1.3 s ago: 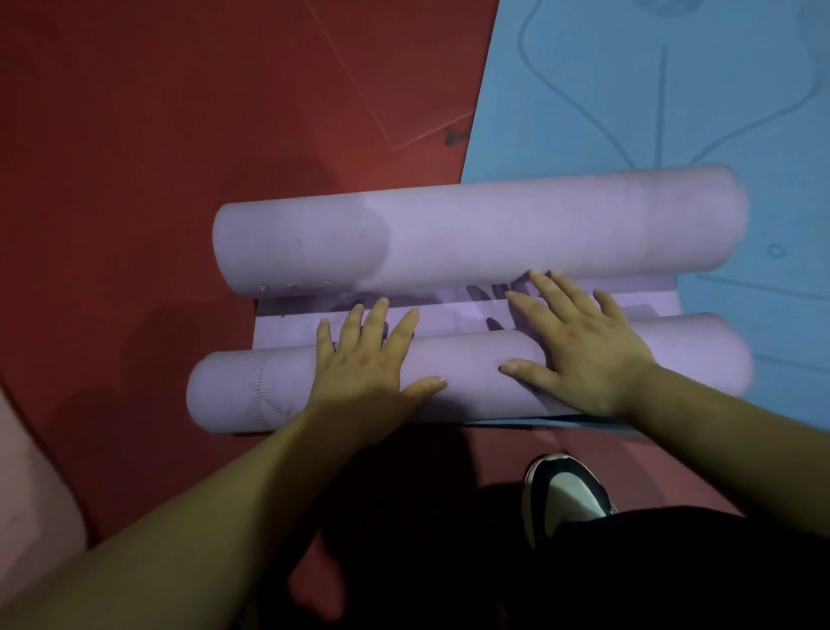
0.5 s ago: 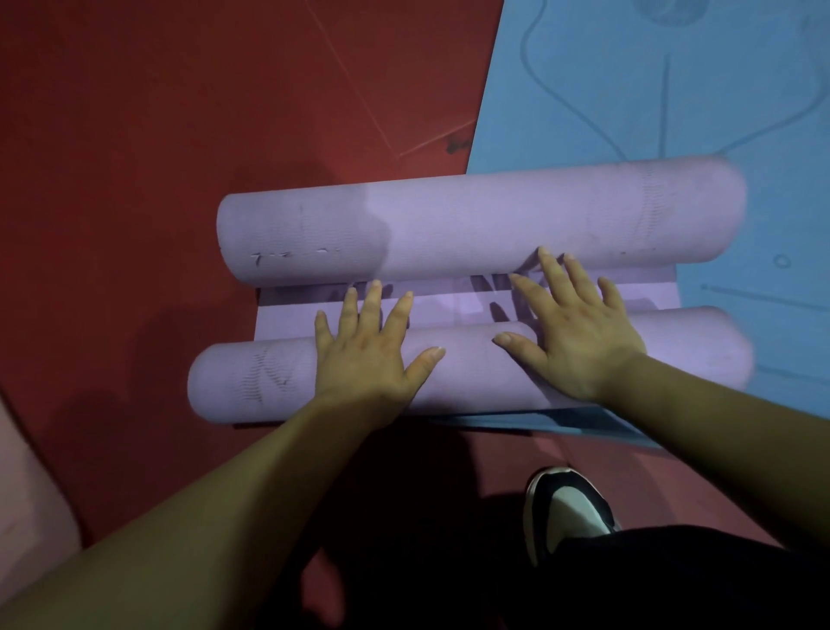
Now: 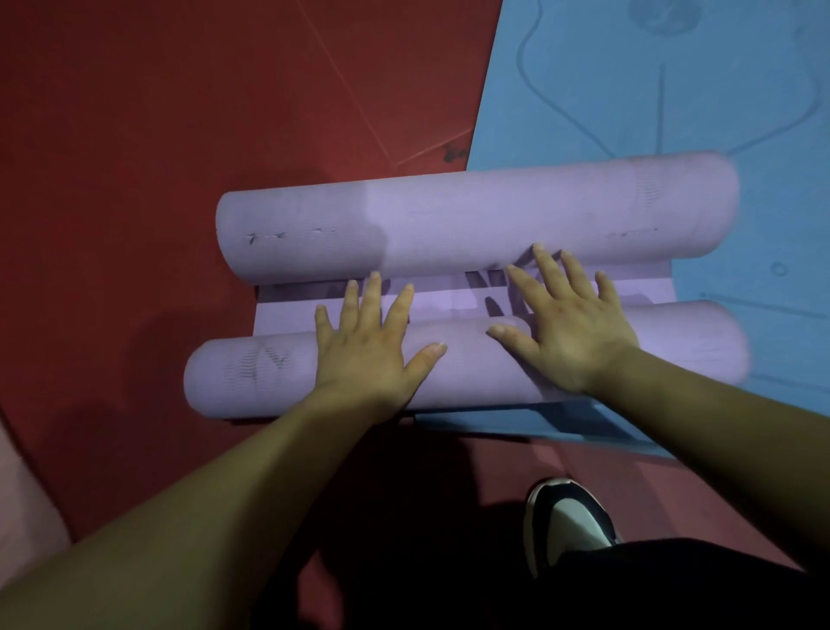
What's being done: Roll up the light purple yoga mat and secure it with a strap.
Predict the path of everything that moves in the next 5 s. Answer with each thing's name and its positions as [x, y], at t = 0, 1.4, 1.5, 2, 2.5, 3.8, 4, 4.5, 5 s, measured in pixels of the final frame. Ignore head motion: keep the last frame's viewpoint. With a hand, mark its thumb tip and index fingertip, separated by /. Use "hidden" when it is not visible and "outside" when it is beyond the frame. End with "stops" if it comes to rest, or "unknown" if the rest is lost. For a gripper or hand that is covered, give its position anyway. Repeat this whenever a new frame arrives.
light purple yoga mat: [467, 297] [466, 266] [465, 265] [464, 258] [463, 255] [468, 337] [465, 325] [467, 299] [464, 290]
left hand: [437, 340]/[405, 281] [443, 309]/[414, 251] [443, 303]/[412, 246] [444, 307]/[413, 242] [434, 351]/[418, 256] [437, 419]/[413, 336] [441, 375]/[413, 307] [439, 322]/[409, 264] [441, 322]/[411, 266]
right hand: [495, 321]/[514, 262] [492, 280]/[508, 229] [490, 289]/[506, 237] [484, 299]/[498, 236] [501, 343]/[500, 258] [507, 420]/[493, 333] [486, 377]/[489, 305] [489, 335]/[502, 290] [488, 327]/[499, 280]

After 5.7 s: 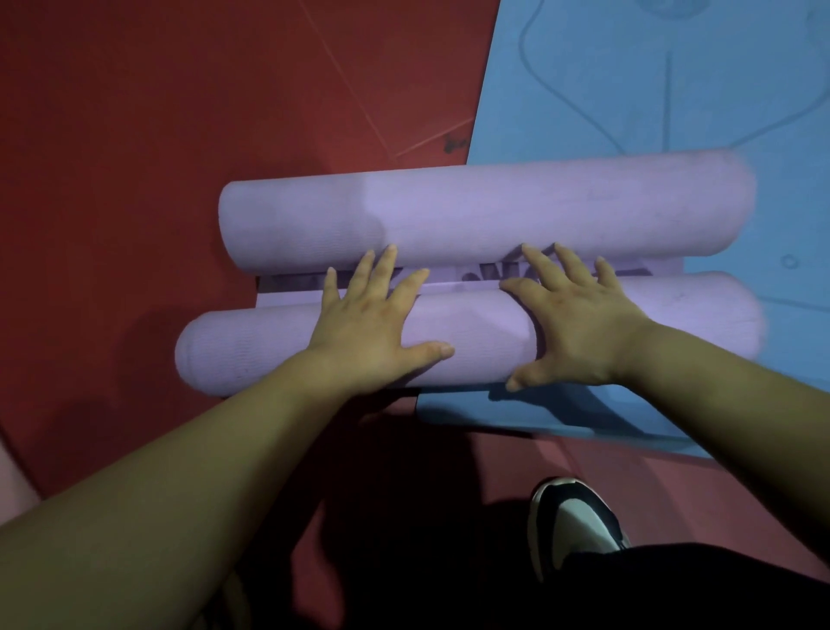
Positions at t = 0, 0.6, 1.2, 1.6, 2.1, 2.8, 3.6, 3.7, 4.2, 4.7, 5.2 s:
light purple yoga mat: [472, 279] [479, 294] [480, 316] [482, 304] [480, 293] [480, 275] [477, 262] [477, 262] [475, 259] [483, 295] [483, 338]
left hand: [448, 346]/[420, 266] [440, 398]/[431, 316] [451, 413]/[432, 327] [448, 404]/[433, 322] [441, 398]/[431, 301] [442, 375]/[426, 275] [437, 366]/[422, 260] [436, 361]/[422, 258] [435, 359]/[419, 250] [430, 385]/[427, 289] [440, 436]/[432, 336]
right hand: [507, 387]/[505, 281] [526, 398]/[506, 311] [523, 418]/[520, 321] [520, 409]/[524, 311] [518, 393]/[520, 294] [511, 369]/[508, 272] [511, 356]/[506, 251] [512, 358]/[507, 252] [521, 358]/[506, 247] [524, 386]/[507, 290] [525, 433]/[505, 324]

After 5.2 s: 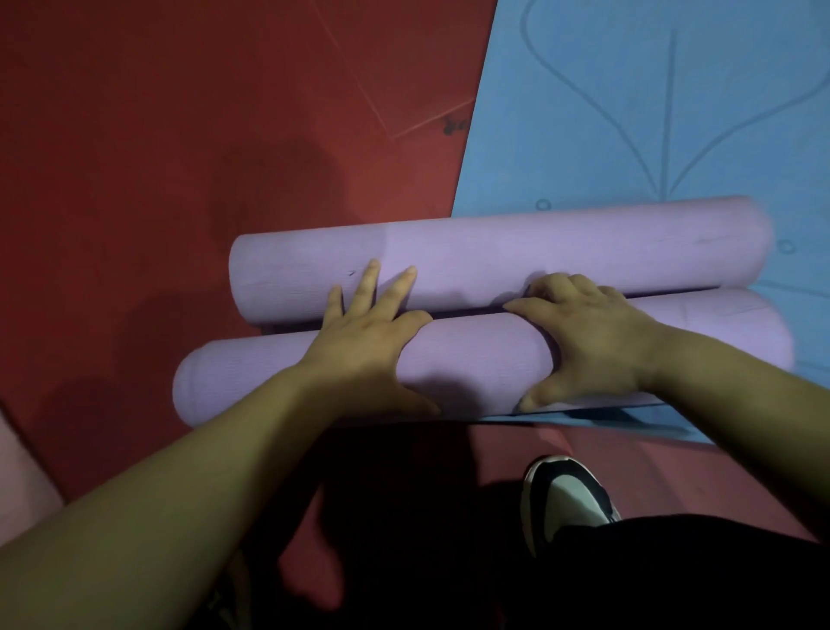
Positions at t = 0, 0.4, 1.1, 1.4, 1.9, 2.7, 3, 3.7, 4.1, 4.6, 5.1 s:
light purple yoga mat: [480, 317] [477, 304] [475, 285] [475, 279] [474, 270] [473, 256] [474, 252] [474, 240] [474, 239] [478, 310] [476, 317]
left hand: [437, 412]/[429, 315] [445, 331]/[414, 268] [444, 311]/[414, 251] [444, 287]/[410, 234] [444, 286]/[413, 231] [441, 272]/[409, 219] [448, 272]/[415, 217] [448, 242]/[418, 195] [438, 321]/[421, 214] [432, 389]/[426, 291] [454, 341]/[427, 281]
right hand: [519, 408]/[503, 303] [496, 318]/[502, 258] [488, 290]/[503, 238] [492, 288]/[506, 243] [494, 279]/[507, 238] [494, 254]/[511, 212] [493, 250]/[514, 210] [494, 271]/[506, 211] [521, 318]/[502, 210] [527, 389]/[505, 298] [495, 316]/[503, 271]

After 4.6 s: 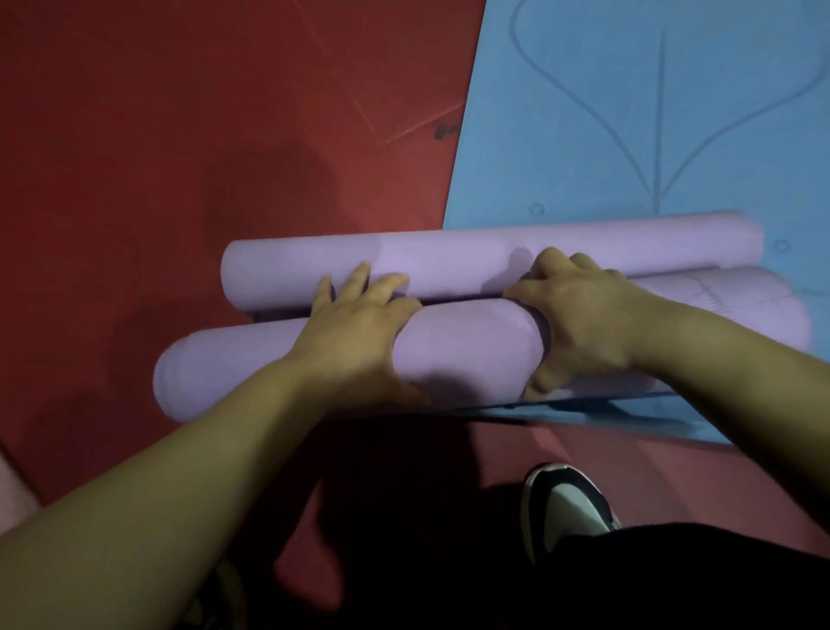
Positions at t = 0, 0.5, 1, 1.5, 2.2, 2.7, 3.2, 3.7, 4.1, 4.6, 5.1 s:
light purple yoga mat: [472, 322] [470, 329] [470, 315] [466, 303] [467, 294] [466, 279] [467, 269] [467, 257] [468, 256] [475, 320] [474, 332]
left hand: [428, 404]/[419, 303] [449, 355]/[420, 292] [443, 300]/[407, 250] [443, 304]/[412, 250] [442, 282]/[414, 233] [443, 263]/[412, 214] [445, 251]/[411, 213] [448, 313]/[416, 222] [434, 324]/[412, 210] [435, 381]/[423, 275] [437, 394]/[423, 279]
right hand: [524, 403]/[500, 309] [489, 329]/[497, 281] [491, 313]/[505, 272] [486, 284]/[504, 237] [492, 266]/[519, 228] [494, 254]/[516, 219] [498, 256]/[525, 220] [477, 272]/[503, 193] [515, 317]/[487, 209] [529, 382]/[494, 287] [522, 394]/[487, 282]

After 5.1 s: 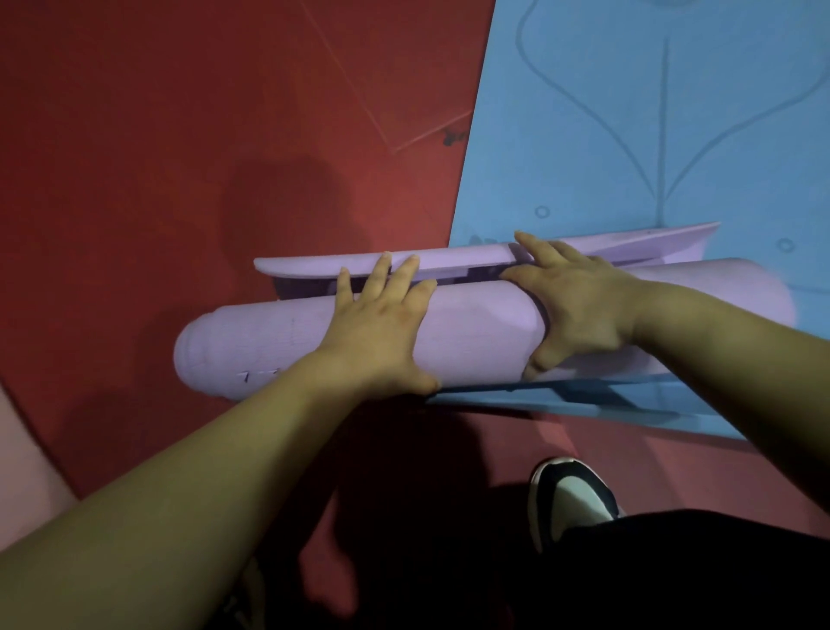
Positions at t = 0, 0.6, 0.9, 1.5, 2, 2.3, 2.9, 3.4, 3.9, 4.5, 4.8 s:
light purple yoga mat: [477, 325] [482, 312] [482, 311] [479, 305] [481, 312] [481, 320] [461, 339] [464, 339] [432, 162] hidden hidden
left hand: [442, 384]/[429, 276] [461, 289]/[428, 235] [459, 286]/[421, 235] [456, 271]/[426, 225] [452, 282]/[412, 254] [457, 300]/[422, 274] [582, 339]/[555, 270] [616, 367]/[607, 247] [503, 290]/outside unknown
right hand: [523, 383]/[490, 278] [520, 349]/[506, 225] [516, 342]/[508, 226] [496, 256]/[499, 195] [502, 258]/[521, 231] [512, 269]/[530, 244] [644, 262]/[673, 252] [706, 257]/[753, 233] unknown

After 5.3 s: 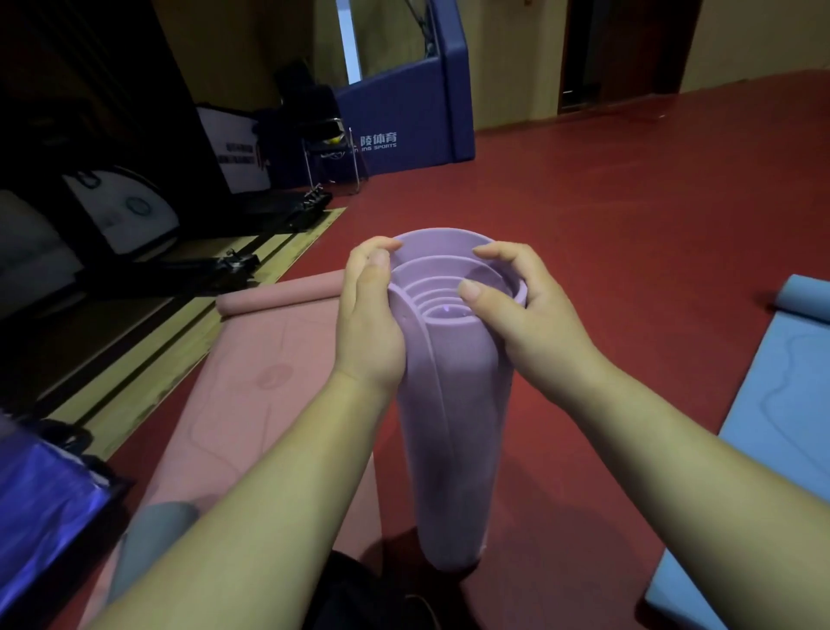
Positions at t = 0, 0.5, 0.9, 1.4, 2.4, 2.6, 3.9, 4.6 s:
light purple yoga mat: [454, 405] [458, 414] [472, 396] [493, 422] [269, 571] outside [292, 517] [497, 502]
black cord strap: hidden hidden hidden hidden outside outside [172, 623] [451, 310]
left hand: [382, 255]/[406, 249] [411, 294]/[421, 281] [402, 251]/[434, 246] [443, 302]/[459, 293] outside/[142, 611] outside [178, 553]/[180, 562] [432, 315]/[438, 341]
right hand: [465, 286]/[471, 253] [477, 300]/[476, 273] [499, 245]/[489, 249] [514, 299]/[500, 298] [205, 628]/[194, 580] outside [273, 540]/[253, 491] [485, 502]/[502, 326]

